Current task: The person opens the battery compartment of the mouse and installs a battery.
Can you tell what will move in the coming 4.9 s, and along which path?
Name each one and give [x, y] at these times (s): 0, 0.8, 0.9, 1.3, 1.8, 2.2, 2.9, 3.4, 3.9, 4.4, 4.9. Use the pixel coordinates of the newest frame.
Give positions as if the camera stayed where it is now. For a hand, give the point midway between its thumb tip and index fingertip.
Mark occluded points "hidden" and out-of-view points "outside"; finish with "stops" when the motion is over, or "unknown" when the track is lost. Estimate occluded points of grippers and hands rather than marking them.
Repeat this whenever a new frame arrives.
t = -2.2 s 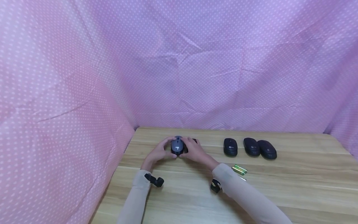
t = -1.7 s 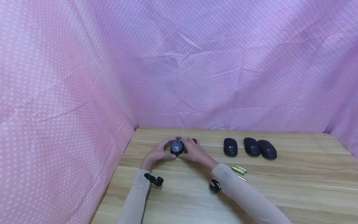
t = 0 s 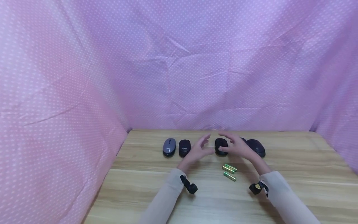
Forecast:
black computer mouse: [222, 147] [221, 146] [221, 146] [221, 147] [221, 147] [221, 146] [218, 140] [214, 132] stops
left hand: [212, 143] [219, 147] [219, 147] [219, 148] [219, 149] [218, 148] [216, 142] [212, 134] [209, 129] stops
right hand: [219, 141] [221, 146] [222, 147] [223, 148] [223, 148] [222, 148] [221, 142] [218, 130] [215, 126] stops

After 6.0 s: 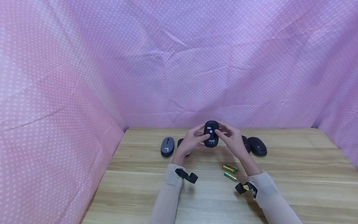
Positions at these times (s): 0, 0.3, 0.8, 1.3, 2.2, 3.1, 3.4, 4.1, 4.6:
black computer mouse: [211, 135] [211, 138] [209, 140] [200, 135] stops
black battery cover: [213, 124] [214, 125] [215, 124] [218, 127] [213, 133] [213, 135] stops
left hand: [208, 130] [208, 132] [207, 134] [197, 130] stops
right hand: [216, 126] [216, 127] [218, 127] [221, 129] [215, 134] [214, 136] [214, 136] [213, 136] [217, 142]

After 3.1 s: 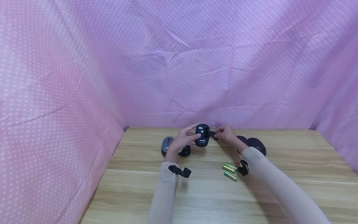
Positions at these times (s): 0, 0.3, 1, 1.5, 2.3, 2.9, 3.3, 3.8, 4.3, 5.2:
green and gold battery: [231, 166] [231, 166] [231, 166] [231, 166] [231, 166] [231, 166] [229, 165] [227, 159] [218, 143] [211, 133]
right hand: [215, 136] [214, 136] [214, 136] [217, 142] [230, 162] [231, 168] [230, 168] [228, 161] [217, 144] [213, 132]

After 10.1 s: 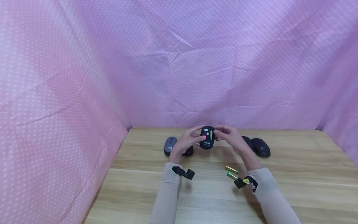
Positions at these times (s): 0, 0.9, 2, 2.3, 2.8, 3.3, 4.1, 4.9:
black battery cover: hidden [216, 137] [214, 138] [214, 140] [215, 141] [217, 139] [216, 128] [214, 127]
right hand: [213, 130] [215, 133] [215, 139] [216, 142] [216, 142] [217, 140] [218, 129] [214, 129]

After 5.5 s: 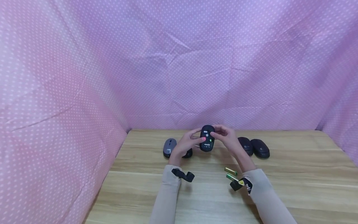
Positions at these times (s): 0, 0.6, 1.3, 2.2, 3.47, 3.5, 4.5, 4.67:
black computer mouse: [207, 139] [205, 136] [206, 136] [206, 137] [207, 131] [208, 131] [210, 131] [211, 132]

